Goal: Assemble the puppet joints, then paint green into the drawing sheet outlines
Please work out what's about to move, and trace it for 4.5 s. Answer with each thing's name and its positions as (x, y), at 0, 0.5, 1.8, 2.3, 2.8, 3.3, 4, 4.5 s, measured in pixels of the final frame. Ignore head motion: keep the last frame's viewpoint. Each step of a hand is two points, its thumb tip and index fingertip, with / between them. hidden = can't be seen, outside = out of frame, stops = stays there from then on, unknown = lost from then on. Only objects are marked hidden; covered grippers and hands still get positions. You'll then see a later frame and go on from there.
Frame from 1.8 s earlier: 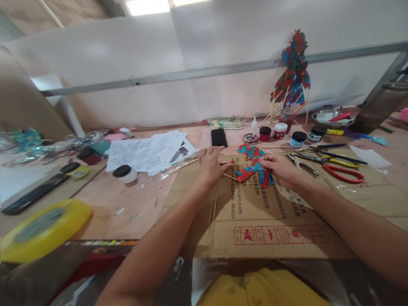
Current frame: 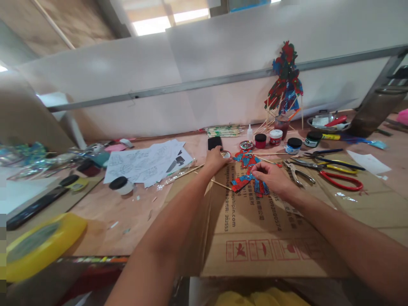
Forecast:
red and blue jointed puppet: (249, 174) (249, 174) (249, 172) (250, 172) (231, 180) stops
right hand: (252, 173)/(253, 175) (252, 174)/(253, 175) (247, 178)/(247, 177) (248, 175)/(249, 176) (210, 151)/(223, 146) (209, 150)/(217, 142) (208, 150)/(218, 138) unknown

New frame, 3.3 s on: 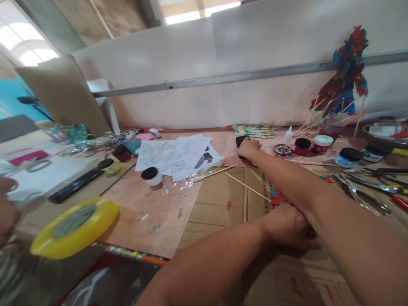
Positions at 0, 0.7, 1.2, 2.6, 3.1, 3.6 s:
left hand: (321, 240)/(329, 224) (321, 232)/(330, 216) (317, 235)/(314, 232) (320, 233)/(329, 213) (318, 235)/(312, 231) (318, 235)/(312, 231)

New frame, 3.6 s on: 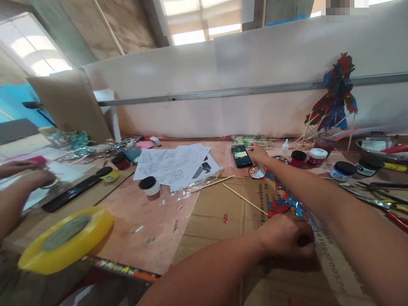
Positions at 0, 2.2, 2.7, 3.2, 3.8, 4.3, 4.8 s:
red and blue jointed puppet: (286, 200) (286, 200) (286, 200) (286, 200) (345, 234) (352, 226) (347, 219)
left hand: (314, 251)/(308, 247) (312, 252)/(312, 248) (318, 253)/(325, 233) (311, 249)/(311, 247) (305, 209)/(292, 211) (305, 207)/(289, 209) (307, 208)/(294, 213)
right hand: (248, 154)/(249, 147) (236, 158)/(244, 150) (234, 160)/(244, 149) (236, 149)/(245, 144) (317, 194)/(317, 195) (312, 207)/(314, 210) (305, 206)/(300, 201)

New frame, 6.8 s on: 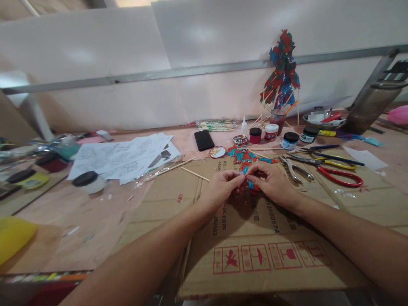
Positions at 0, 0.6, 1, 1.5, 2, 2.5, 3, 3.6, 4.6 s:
left hand: (250, 177)/(246, 184) (249, 177)/(247, 180) (246, 182)/(244, 185) (245, 183)/(243, 184) (251, 178)/(248, 184) (254, 179)/(247, 184) (253, 176)/(247, 183) (249, 181)/(244, 185) (247, 185)/(245, 187)

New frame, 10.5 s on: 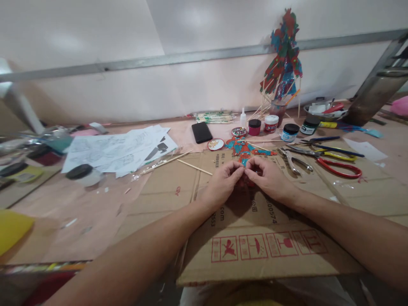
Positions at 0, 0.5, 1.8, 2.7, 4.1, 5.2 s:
left hand: (249, 167)/(245, 175) (249, 168)/(245, 175) (245, 172)/(244, 179) (247, 171)/(242, 178) (242, 174)/(244, 184) (246, 168)/(245, 177)

